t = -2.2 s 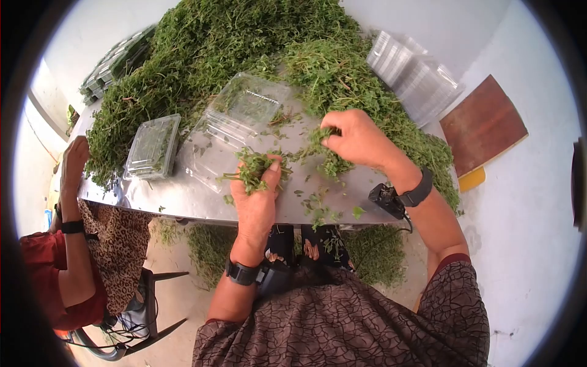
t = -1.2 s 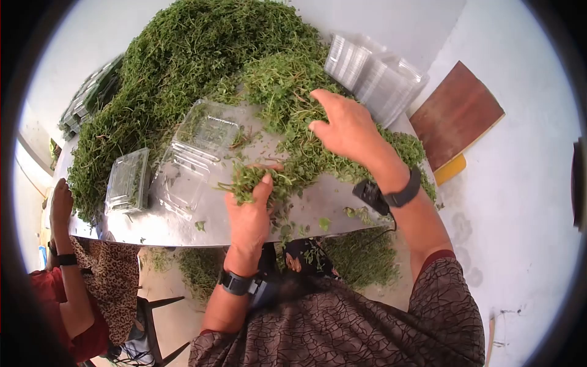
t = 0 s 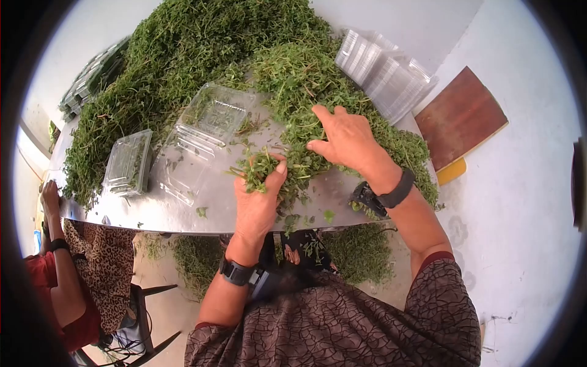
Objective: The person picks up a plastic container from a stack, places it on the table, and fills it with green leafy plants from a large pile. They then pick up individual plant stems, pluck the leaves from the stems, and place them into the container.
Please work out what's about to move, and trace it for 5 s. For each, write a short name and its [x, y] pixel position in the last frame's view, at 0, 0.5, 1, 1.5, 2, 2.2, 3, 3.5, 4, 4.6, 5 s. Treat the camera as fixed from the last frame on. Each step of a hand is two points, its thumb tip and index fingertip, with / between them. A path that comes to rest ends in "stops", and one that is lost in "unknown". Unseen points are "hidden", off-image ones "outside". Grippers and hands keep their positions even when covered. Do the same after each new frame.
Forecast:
bunch of leafy greens: [260, 171] [269, 165] [279, 156] [274, 162] [282, 172] [289, 173] [282, 175] [275, 182] [267, 181] [286, 177] [288, 180]
left hand: [283, 165]/[283, 161] [285, 154]/[286, 149] [298, 156]/[298, 146] [265, 148]/[272, 139] [281, 158]/[279, 147] [292, 163]/[291, 152] [292, 174]/[292, 154] [276, 174]/[281, 164] [266, 172]/[273, 164] [307, 176]/[303, 159] [304, 186]/[299, 183]
right hand: [314, 140]/[321, 113] [335, 111]/[332, 112] [313, 171]/[310, 165] [328, 164]/[318, 153] [334, 172]/[329, 164] [333, 177]/[330, 170] [308, 165]/[301, 156] [352, 100]/[354, 90] [360, 100]/[359, 99] [329, 152]/[325, 154] [321, 180]/[325, 177]

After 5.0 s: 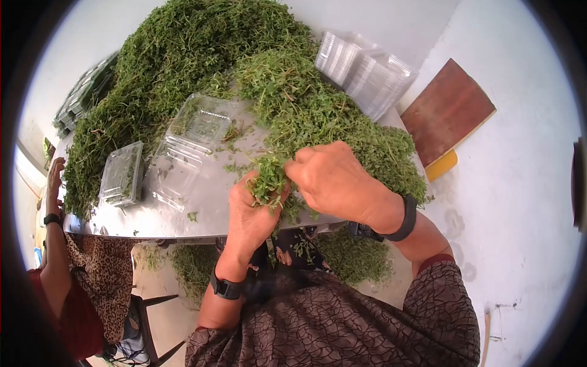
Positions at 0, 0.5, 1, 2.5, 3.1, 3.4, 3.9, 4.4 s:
bunch of leafy greens: [270, 181] [247, 187] [240, 186] [218, 191] [217, 190] [218, 189] [247, 175] [234, 172]
left hand: [286, 186]/[280, 183] [253, 178]/[258, 171] [236, 178]/[244, 168] [212, 180]/[220, 170] [210, 181]/[216, 170] [211, 178]/[217, 168] [253, 166]/[253, 159] [256, 174]/[252, 154]
right hand: [300, 178]/[304, 175] [297, 139]/[291, 148] [264, 163]/[254, 156] [291, 143]/[288, 139] [305, 152]/[299, 131] [315, 136]/[307, 122] [302, 137]/[296, 123] [274, 185]/[259, 160]

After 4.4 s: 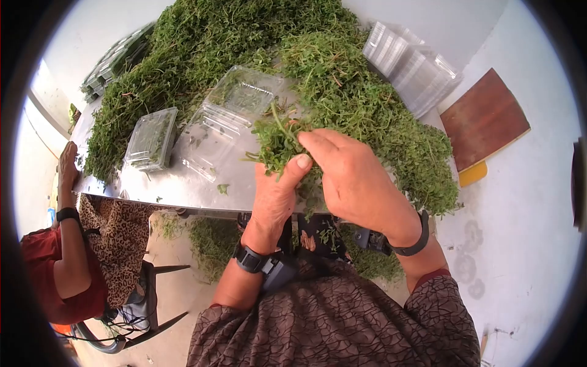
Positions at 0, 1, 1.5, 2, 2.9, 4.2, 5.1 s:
bunch of leafy greens: [278, 147] [269, 165] [261, 169] [264, 171] [240, 175] [261, 193] [291, 186]
left hand: [302, 152]/[298, 132] [254, 163]/[265, 140] [272, 166]/[274, 148] [281, 175]/[280, 154] [222, 168]/[235, 151] [262, 197]/[265, 177] [314, 196]/[305, 183]
right hand: [320, 166]/[308, 138] [339, 158]/[335, 147] [316, 182]/[315, 176] [318, 185]/[328, 189] [319, 189]/[309, 169] [381, 102]/[381, 92] [449, 74]/[446, 75]

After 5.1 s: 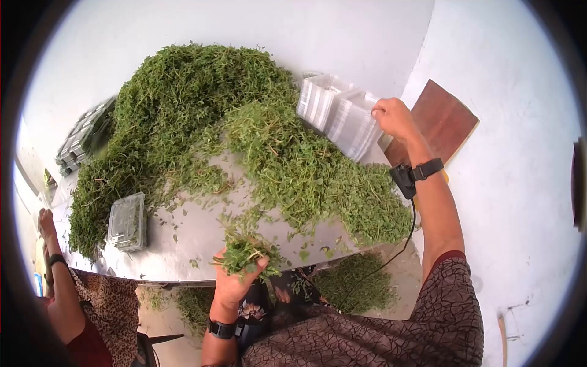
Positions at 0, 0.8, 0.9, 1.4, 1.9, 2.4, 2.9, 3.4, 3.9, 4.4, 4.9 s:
bunch of leafy greens: [246, 253] [245, 251] [245, 251] [242, 254] [242, 252] [245, 257] [255, 256] [263, 255] [260, 261] [263, 261] [250, 263]
clear plastic clamshell container: [343, 103] [337, 102] [337, 99] [344, 74] [348, 54] [252, 90] [161, 140] [125, 137] [147, 145] [150, 133] [170, 182]
left hand: [266, 259]/[258, 248] [267, 261]/[258, 245] [269, 263]/[260, 247] [265, 259]/[255, 247] [265, 259]/[256, 248] [265, 263]/[258, 253] [268, 268]/[264, 253] [270, 271]/[263, 259] [269, 274]/[263, 258] [272, 272]/[266, 257] [265, 272]/[258, 261]
right hand: [375, 112]/[373, 113] [375, 93]/[372, 89] [374, 88]/[371, 84] [382, 65]/[381, 64] [388, 61]/[388, 60] [302, 78]/[297, 78] [193, 107]/[192, 106] [144, 116]/[145, 113] [171, 151]/[172, 146] [172, 129]/[174, 125] [208, 174]/[203, 168]

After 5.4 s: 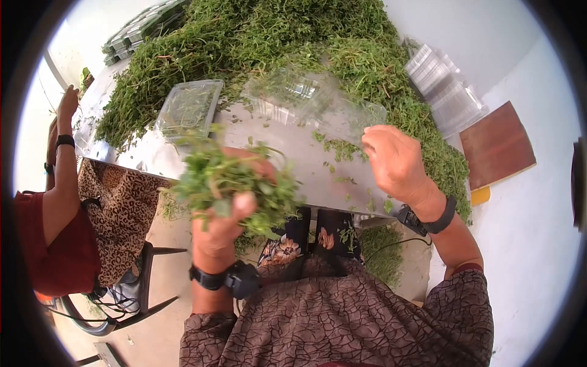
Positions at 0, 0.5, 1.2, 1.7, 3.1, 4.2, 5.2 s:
bunch of leafy greens: [231, 186] [202, 113] [285, 125] [292, 125] [313, 120] stops
clear plastic clamshell container: [316, 106] [318, 131] [316, 137] [320, 140] [324, 140] [277, 166] [280, 147]
left hand: [256, 206]/[255, 163] [228, 116]/[220, 86] [296, 122]/[270, 124] [282, 127]/[268, 100] [269, 159]/[275, 131] [255, 170]/[255, 164] [208, 166]/[210, 148]
right hand: [372, 149]/[371, 141] [374, 187]/[372, 181] [375, 190]/[371, 185] [373, 189]/[373, 184] [370, 196]/[368, 191] [345, 153]/[348, 120] [321, 164]/[329, 159]

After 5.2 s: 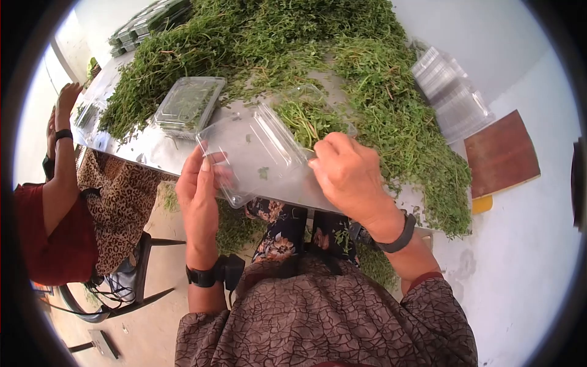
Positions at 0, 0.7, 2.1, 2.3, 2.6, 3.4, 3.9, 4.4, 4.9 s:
clear plastic clamshell container: [277, 145] [287, 139] [277, 139] [278, 139] [277, 138] [277, 138] [278, 137] [280, 141] [291, 147]
long green plant stem: hidden hidden hidden hidden hidden [344, 135] [351, 120] [392, 120] [386, 148]
left hand: [205, 161]/[207, 144] [225, 174]/[221, 148] [337, 144]/[337, 137] [337, 143]/[336, 137] [337, 143]/[336, 137] [336, 145]/[336, 141] [336, 144]/[332, 145] [337, 143]/[335, 138] [361, 162]/[369, 145]
right hand: [317, 164]/[325, 160] [342, 150]/[344, 137] [358, 118]/[361, 118] [371, 101]/[370, 102] [365, 116]/[362, 117] [356, 141]/[362, 140] [357, 124]/[363, 126] [397, 122]/[393, 127] [389, 157]/[386, 159]

